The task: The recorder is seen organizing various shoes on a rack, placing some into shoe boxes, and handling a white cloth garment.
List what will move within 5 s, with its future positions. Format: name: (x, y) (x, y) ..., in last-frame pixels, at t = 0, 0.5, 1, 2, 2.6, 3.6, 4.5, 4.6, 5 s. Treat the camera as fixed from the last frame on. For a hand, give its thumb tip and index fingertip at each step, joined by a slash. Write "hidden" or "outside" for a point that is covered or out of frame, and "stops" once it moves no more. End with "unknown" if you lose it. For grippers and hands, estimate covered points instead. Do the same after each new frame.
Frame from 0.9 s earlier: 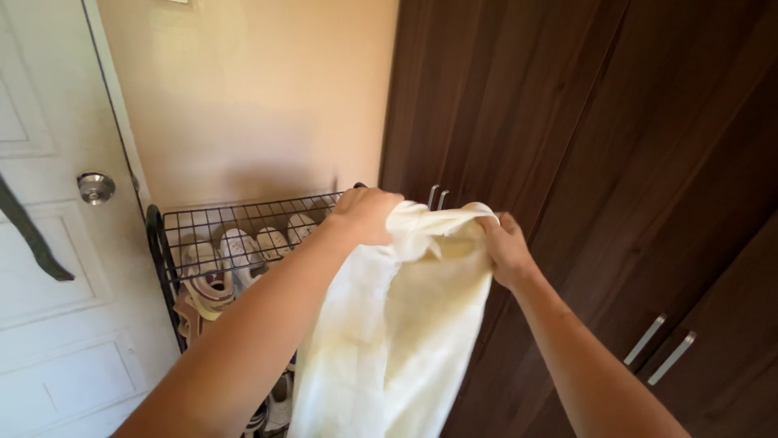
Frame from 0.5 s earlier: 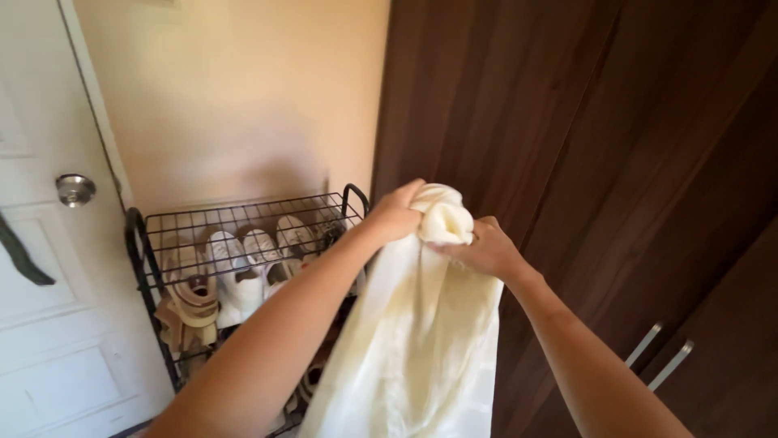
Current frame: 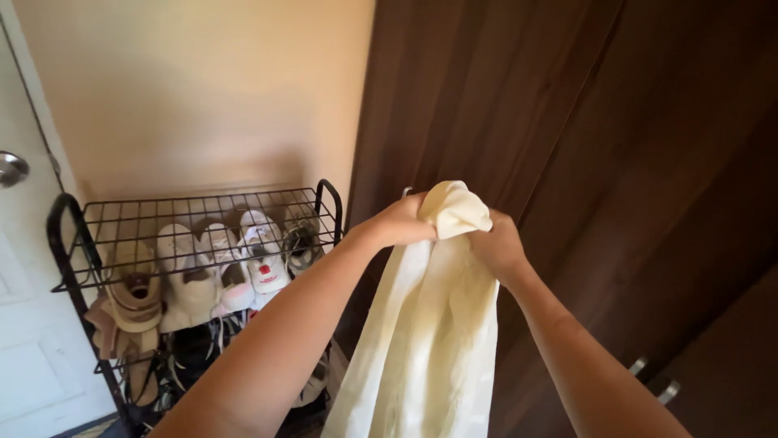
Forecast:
cream white cloth: (432, 310) (444, 280) (415, 260) (374, 265) (332, 236) (248, 270) (251, 284) stops
left hand: (439, 229)/(451, 204) (432, 215)/(421, 200) (411, 206)/(404, 214) (338, 211)/(346, 195) (268, 235)/(276, 220) (210, 293)/(211, 275) (290, 300)/(286, 282) (277, 301)/(278, 291) (215, 346)/(226, 338)
right hand: (463, 226)/(459, 220) (474, 201)/(472, 190) (457, 203)/(464, 194) (415, 265)/(421, 247) (366, 268)/(364, 256) (312, 323)/(309, 299) (280, 315)/(287, 287) (266, 317)/(274, 295) (237, 372)/(242, 364)

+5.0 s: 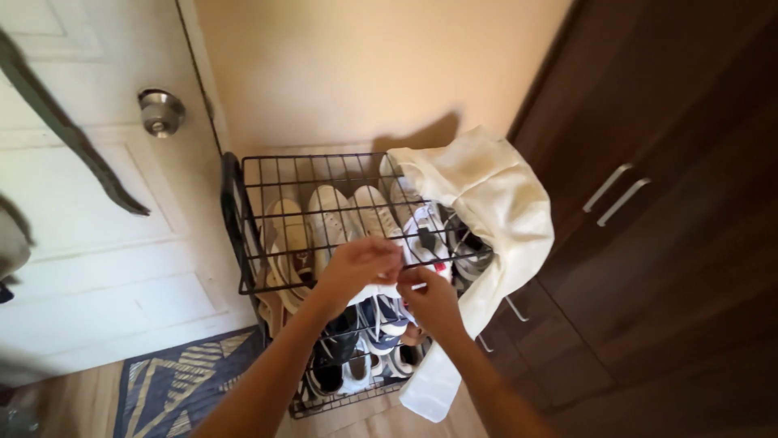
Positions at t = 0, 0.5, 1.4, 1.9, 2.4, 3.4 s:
cream white cloth: (492, 201) (492, 201) (492, 201) (492, 201) (487, 203) (467, 191)
left hand: (393, 258)/(399, 252) (377, 306)/(378, 301) (393, 292)/(397, 290) (440, 301)/(433, 296) (467, 217)/(446, 209) (393, 132)/(394, 136)
right hand: (400, 286)/(401, 279) (393, 303)/(402, 284) (415, 291)/(419, 279) (454, 290)/(453, 280) (482, 241)/(496, 228) (411, 179)/(422, 172)

